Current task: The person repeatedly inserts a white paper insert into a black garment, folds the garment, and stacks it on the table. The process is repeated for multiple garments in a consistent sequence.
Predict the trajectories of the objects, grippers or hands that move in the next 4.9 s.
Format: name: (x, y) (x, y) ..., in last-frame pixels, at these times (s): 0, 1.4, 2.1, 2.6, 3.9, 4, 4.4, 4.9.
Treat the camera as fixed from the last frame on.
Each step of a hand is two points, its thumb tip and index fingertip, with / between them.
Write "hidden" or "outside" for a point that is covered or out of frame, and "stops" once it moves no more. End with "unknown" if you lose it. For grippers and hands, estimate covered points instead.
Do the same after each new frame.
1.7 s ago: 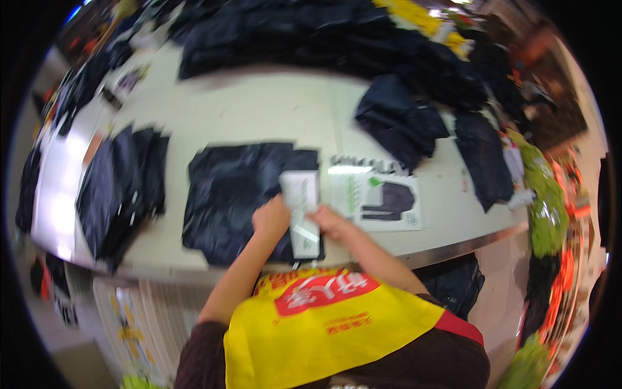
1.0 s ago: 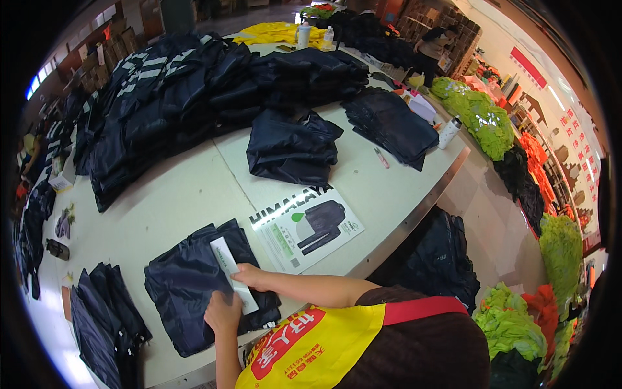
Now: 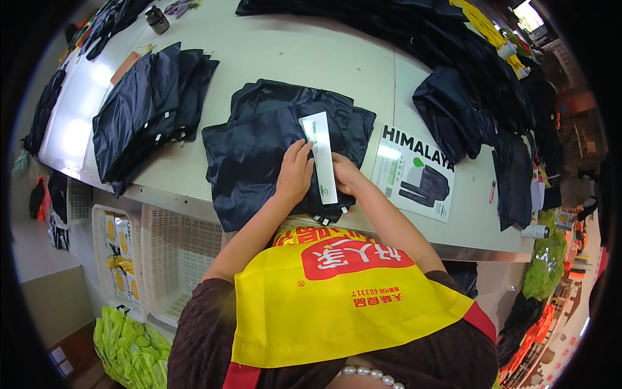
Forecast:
black folded garment: (267, 167) (272, 178) (131, 104) stops
black folded garment: hidden (265, 102) (265, 102) (293, 141) (283, 138) (283, 138) (290, 139) (285, 136)
white printed paper insert: (415, 175) (415, 175) (415, 175) (413, 179) (364, 167) (363, 169) (352, 178) (349, 181)
left hand: (311, 162)/(310, 144) (273, 203)/(280, 194) (127, 126)/(119, 148) (299, 148)/(294, 140) (302, 140)/(300, 135) (305, 141)/(304, 136) (329, 170)/(329, 165) (324, 171)/(323, 166)
right hand: (321, 159)/(316, 159) (324, 172)/(318, 156) (427, 218)/(433, 192) (431, 218)/(434, 218) (404, 148)/(401, 148) (399, 147)/(396, 148) (349, 136)/(348, 136) (362, 178)/(357, 172)

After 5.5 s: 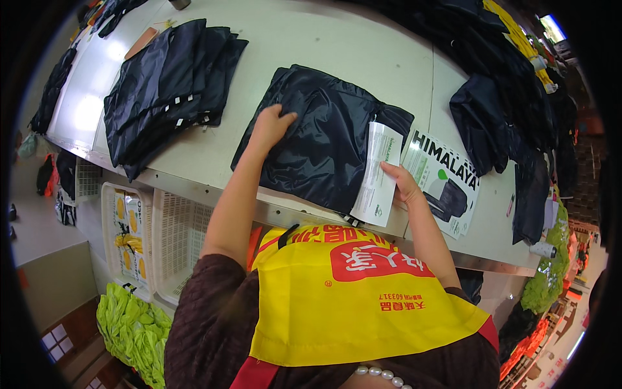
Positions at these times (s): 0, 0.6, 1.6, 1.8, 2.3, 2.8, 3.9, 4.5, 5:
black folded garment: (319, 141) (322, 145) (325, 137) (322, 140) (323, 142) (324, 150) (129, 69) (160, 82) (160, 82)
white printed paper insert: (378, 175) (379, 169) (356, 153) (360, 155) (363, 122) hidden hidden hidden hidden
left hand: (291, 112)/(279, 112) (359, 154)/(342, 152) (347, 155)/(347, 146) (359, 166)/(358, 144) (342, 181)/(344, 173) (314, 194)/(324, 209) (118, 91)/(122, 90) (362, 151)/(358, 144) (354, 151)/(347, 144)
right hand: (380, 164)/(373, 162) (378, 159)/(374, 157) (357, 172)/(350, 156) (382, 179)/(380, 172) (382, 152)/(396, 141) (382, 150)/(387, 151) (428, 327)/(420, 298) (451, 316)/(448, 284) (456, 301)/(459, 266)

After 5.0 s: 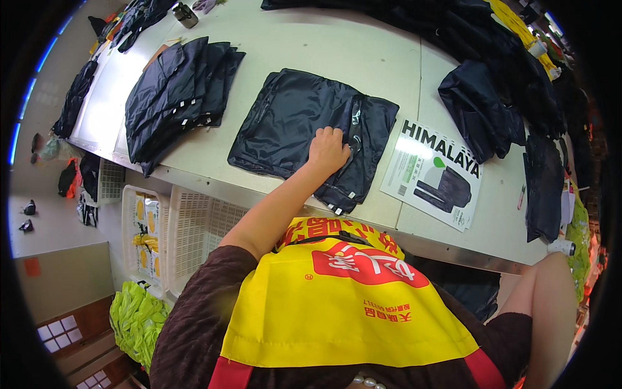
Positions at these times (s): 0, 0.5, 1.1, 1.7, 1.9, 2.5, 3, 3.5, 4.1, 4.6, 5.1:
black folded garment: (316, 131) (330, 135) (327, 135) (317, 131) (317, 131) (320, 123) (315, 122) (313, 128) (316, 131) (325, 134) (269, 122)
white printed paper insert: (433, 173) (433, 173) (440, 172) (409, 165) (407, 165) (374, 167) (366, 162) (356, 142) (363, 136) (362, 133) (303, 115)
left hand: (347, 146)/(340, 139) (342, 145)/(338, 138) (340, 132)/(336, 127) (336, 130)/(332, 130) (338, 131)/(334, 130) (350, 145)/(351, 140) (349, 148)/(349, 141) (349, 148)/(348, 130) (357, 163)/(363, 141) (314, 188)/(307, 177) (244, 143)/(250, 135)
right hand: (440, 291)/(435, 243) (449, 223)/(458, 193) (466, 212)/(464, 210) (458, 168)/(454, 169) (452, 168)/(449, 168) (393, 136)/(391, 138) (395, 150)/(387, 150) (356, 146)/(358, 145) (375, 153)/(387, 129) (391, 139)/(392, 139) (400, 142)/(385, 125)

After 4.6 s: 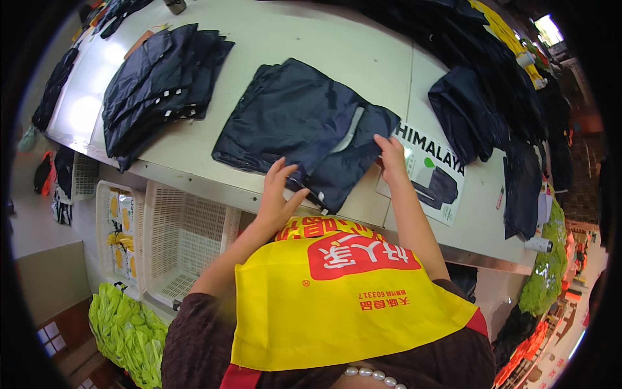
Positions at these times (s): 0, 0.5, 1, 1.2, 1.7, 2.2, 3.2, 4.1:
black folded garment: (313, 131) (281, 119) (135, 77) (143, 82) stops
white printed paper insert: (350, 131) (296, 112) hidden hidden hidden hidden hidden hidden
white printed paper insert: (426, 173) (426, 173) (426, 173) (427, 167) (428, 164) (390, 164) (370, 174) (347, 153)
left hand: (301, 187)/(294, 176) (233, 140)/(238, 131) (126, 92)/(135, 91) (250, 104)/(245, 99) (328, 147)/(324, 144) (322, 132)/(312, 126) (335, 150)/(326, 145) (336, 147)/(331, 140)
right hand: (377, 138)/(377, 137) (394, 143)/(378, 125) (438, 222)/(443, 196) (444, 215)/(444, 209) (453, 199)/(455, 195) (443, 169)/(443, 167) (394, 143)/(392, 146) (351, 151)/(348, 153)

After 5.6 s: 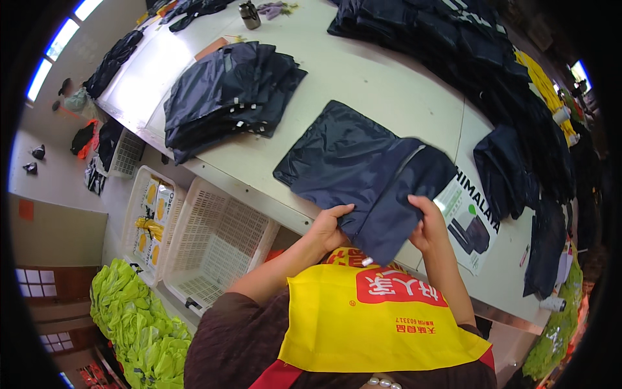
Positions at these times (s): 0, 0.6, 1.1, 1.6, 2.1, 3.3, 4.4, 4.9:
black folded garment: (374, 190) (207, 70) (223, 85) stops
black folded garment: (326, 136) (326, 136) (362, 171) (360, 170) (362, 174) (361, 169) (347, 171) (349, 172)
white printed paper insert: (468, 219) (468, 219) (468, 217) (471, 216) (503, 192) (417, 208) (385, 186) (389, 176)
left hand: (347, 196)/(359, 199) (191, 86)/(197, 86) (371, 183)/(367, 173) (362, 196)/(355, 187) (348, 188)/(348, 180) (375, 201)/(371, 201) (377, 192)/(382, 179) (383, 197)/(387, 177)
right hand: (414, 196)/(407, 193) (462, 268)/(479, 242) (468, 268)/(471, 264) (467, 262)/(469, 262) (511, 245)/(510, 245) (437, 188)/(436, 191) (385, 205)/(382, 191) (406, 201)/(408, 185)

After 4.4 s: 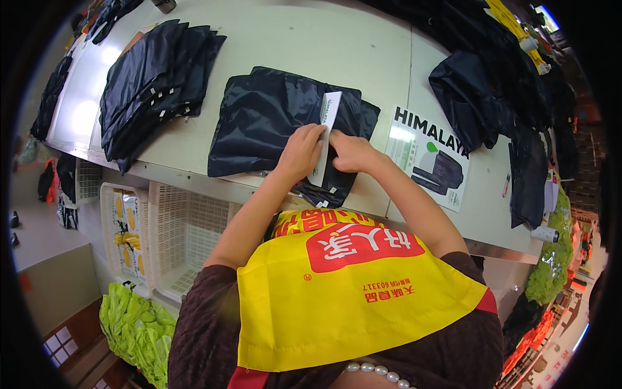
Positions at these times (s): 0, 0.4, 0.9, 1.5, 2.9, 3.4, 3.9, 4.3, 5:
black folded garment: (282, 128) (284, 128) (284, 138) (115, 65) (144, 78) stops
white printed paper insert: (325, 136) (328, 122) (309, 158) (140, 53) (154, 59) stops
white printed paper insert: (428, 158) (428, 158) (428, 158) (428, 158) (428, 158) (428, 158) (399, 160) (385, 180) (366, 167)
left hand: (322, 143)/(324, 127) (332, 147)/(332, 124) (274, 173)/(294, 187) (127, 79)/(130, 75) outside (327, 156)/(320, 150) (319, 137)/(313, 136) (330, 144)/(324, 141) (324, 155)/(320, 154)
right hand: (336, 154)/(330, 140) (356, 147)/(355, 129) (342, 143)/(349, 148) (377, 211)/(362, 194) (434, 195)/(434, 177) (444, 191)/(445, 187) (446, 149)/(443, 150) (405, 145)/(410, 152) (373, 126)/(377, 131)

